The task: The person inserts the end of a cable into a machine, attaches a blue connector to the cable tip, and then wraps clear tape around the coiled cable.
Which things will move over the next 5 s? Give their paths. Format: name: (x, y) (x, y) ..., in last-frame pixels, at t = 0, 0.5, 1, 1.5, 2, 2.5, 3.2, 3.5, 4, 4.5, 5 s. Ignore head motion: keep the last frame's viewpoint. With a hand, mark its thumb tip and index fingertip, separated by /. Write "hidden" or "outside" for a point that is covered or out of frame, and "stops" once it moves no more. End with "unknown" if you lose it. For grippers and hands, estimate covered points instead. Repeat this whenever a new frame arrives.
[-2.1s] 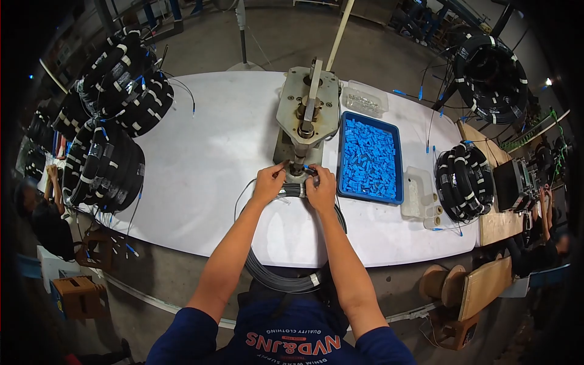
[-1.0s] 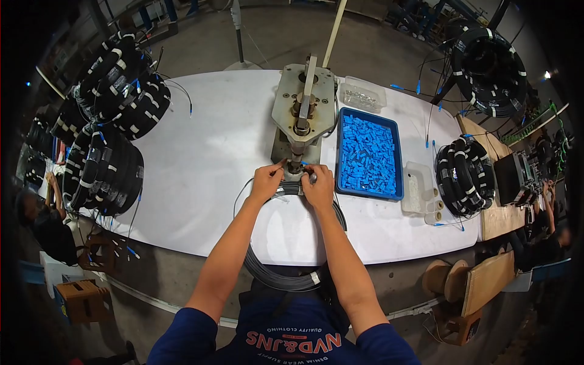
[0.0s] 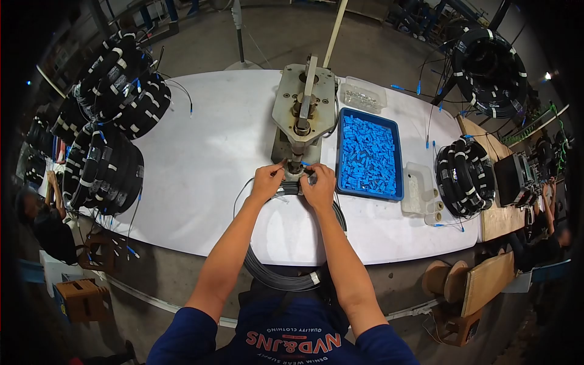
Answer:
coiled black cable: (292, 237) (292, 237) (292, 237) (291, 237) (292, 237) (293, 241) (316, 243) (322, 232) (328, 218) (330, 214) (321, 234)
left hand: (282, 169)/(285, 161) (284, 171)/(287, 166) (283, 170)/(286, 165) (282, 169)/(286, 164) (284, 169)/(287, 161) (289, 176)/(290, 178) (345, 201)/(347, 199) (354, 192)/(356, 194) (351, 190)/(352, 193) (354, 191)/(356, 189) (348, 205)/(350, 203)
right hand: (304, 176)/(308, 170) (305, 176)/(309, 170) (305, 176)/(309, 170) (305, 176)/(309, 169) (308, 175)/(311, 169) (310, 186)/(316, 189) (352, 205)/(353, 204) (352, 198)/(352, 196) (371, 189)/(374, 183) (359, 178)/(360, 172) (358, 207)/(360, 203)

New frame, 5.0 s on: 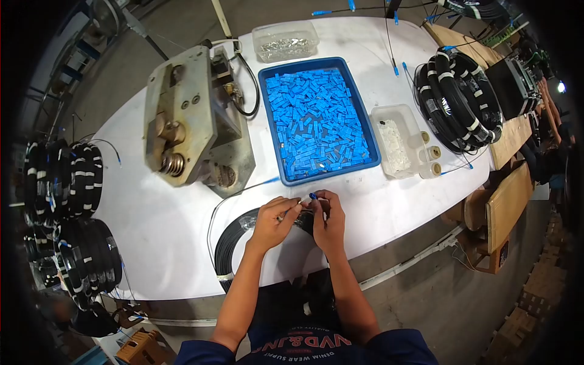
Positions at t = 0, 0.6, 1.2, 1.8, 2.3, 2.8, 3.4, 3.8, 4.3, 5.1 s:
coiled black cable: (276, 259) (276, 274) stops
blue connector housing: (313, 196) (313, 251) (302, 260) (300, 261) (300, 261) (307, 259) (302, 256) (299, 252) (299, 254) (296, 260)
left hand: (299, 208)/(303, 202) (299, 259)/(304, 253) (294, 255)/(293, 252) (293, 258)/(295, 255) (292, 255)/(295, 252) (299, 257)/(302, 250) (293, 251)/(297, 244) (291, 248)/(298, 242) (292, 252)/(299, 247) (292, 253)/(299, 247)
right hand: (316, 202)/(318, 195) (310, 254)/(313, 247) (299, 264)/(304, 256) (295, 265)/(298, 258) (293, 265)/(299, 258) (301, 261)/(305, 257) (296, 259)/(302, 253) (294, 258)/(301, 250) (296, 258)/(302, 251) (292, 262)/(297, 255)

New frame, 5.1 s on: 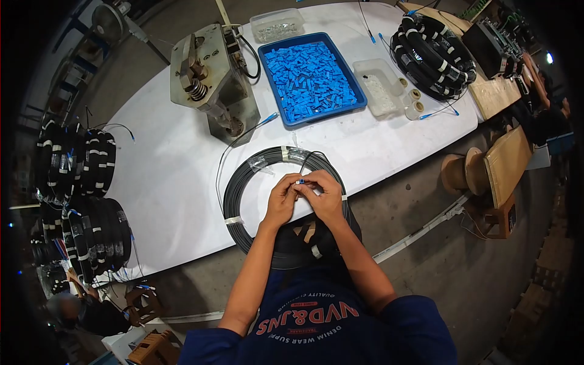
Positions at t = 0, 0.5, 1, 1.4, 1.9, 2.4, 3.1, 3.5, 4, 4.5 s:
blue connector housing: (301, 182) (302, 183) (303, 183) (302, 182) (280, 170) (295, 154) (302, 155) (310, 154) stops
left hand: (298, 185)/(304, 179) (299, 184)/(305, 179) (302, 184)/(308, 180) (301, 184)/(307, 180) (287, 172)/(293, 171) (298, 161)/(301, 155) (309, 162)/(313, 156) (315, 167)/(315, 153) (308, 162)/(308, 146) (314, 157)/(315, 151)
right hand: (298, 185)/(302, 178) (299, 186)/(302, 179) (301, 186)/(305, 179) (299, 185)/(302, 178) (302, 183)/(301, 164) (298, 167)/(298, 153) (312, 165)/(310, 156) (317, 164)/(313, 158) (315, 165)/(308, 162) (318, 168)/(313, 170)

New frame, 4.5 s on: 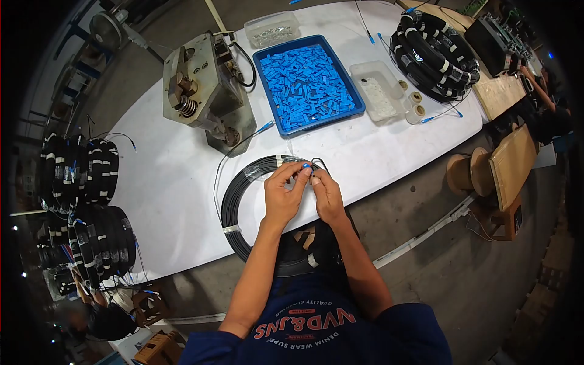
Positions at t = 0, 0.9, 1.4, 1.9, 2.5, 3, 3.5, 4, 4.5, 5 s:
blue connector housing: (307, 167) (309, 165) (286, 171) (275, 186) (274, 184) (275, 186) (276, 186) stops
left hand: (307, 170)/(308, 164) (311, 170)/(312, 164) (282, 170)/(286, 164) (276, 190)/(277, 181) (278, 187)/(279, 180) stops
right hand: (313, 180)/(308, 181) (315, 179)/(311, 182) (302, 177)/(301, 171) (291, 184)/(289, 180) stops

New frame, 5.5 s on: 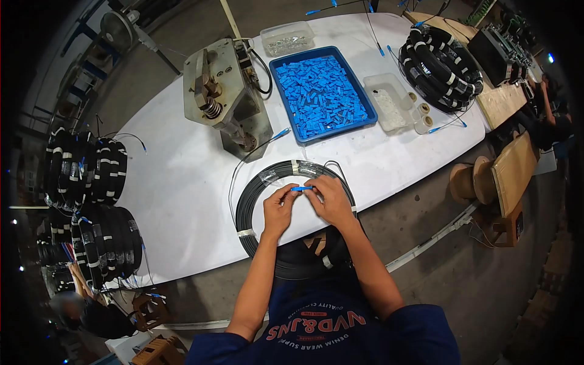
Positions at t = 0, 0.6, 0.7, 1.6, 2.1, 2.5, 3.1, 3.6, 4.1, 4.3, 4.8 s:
coiled black cable: (297, 219) (296, 218) (296, 218) (296, 218) (295, 213) (310, 204) (333, 172) (339, 158) stops
blue connector housing: (297, 189) (298, 190) (298, 190) (302, 191) (332, 172) (365, 162) (399, 135) (389, 133) (390, 133) (391, 136) (389, 130)
left hand: (295, 192)/(296, 186) (298, 193)/(299, 187) (298, 193)/(299, 187) (301, 194)/(301, 188) (334, 177)/(332, 167) (366, 167)/(368, 157) (396, 140)/(397, 135) (387, 136)/(389, 131) (386, 135)/(386, 132) (386, 136)/(386, 133) (386, 130)/(385, 131)
right hand: (307, 192)/(308, 187) (308, 191)/(309, 188) (308, 191)/(309, 187) (308, 192)/(308, 189) (331, 177)/(329, 170) (363, 168)/(365, 161) (396, 143)/(407, 141) (393, 138)/(398, 129) (392, 113)/(388, 112) (386, 117)/(384, 117) (392, 113)/(392, 111)

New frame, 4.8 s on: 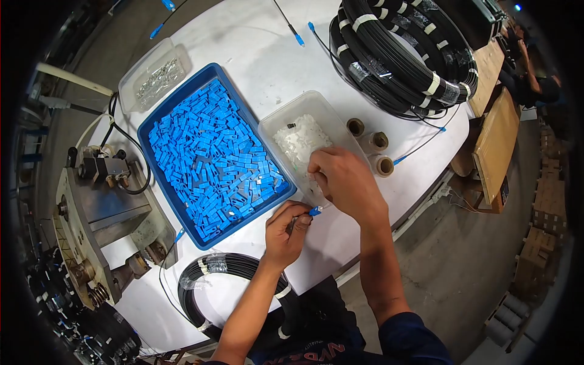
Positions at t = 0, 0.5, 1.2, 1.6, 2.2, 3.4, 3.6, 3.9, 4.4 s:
coiled black cable: (237, 299) (237, 305) (238, 329) (238, 343) (234, 345) (234, 338) (233, 336) (233, 335) (232, 331)
blue connector housing: (316, 211) (315, 213) (305, 260) (290, 288) (264, 307) (270, 290) (270, 288) (270, 286) (264, 277)
small translucent dust cap: hidden (322, 209) (314, 266) (296, 299) (263, 330) (271, 295) (270, 292) (270, 291) (265, 279)
left hand: (310, 214)/(310, 212) (308, 217)/(312, 207) (301, 270)/(300, 262) (283, 303)/(283, 296) (260, 320)/(260, 312) (270, 307)/(266, 305) (269, 304)/(265, 301) (269, 302)/(265, 299) (262, 296)/(259, 290)
right hand: (320, 172)/(320, 170) (328, 211)/(328, 199) (321, 271)/(320, 261) (303, 302)/(297, 293) (270, 334)/(263, 327) (272, 304)/(271, 289) (270, 302)/(270, 286) (269, 299)/(270, 285) (265, 290)/(266, 271)

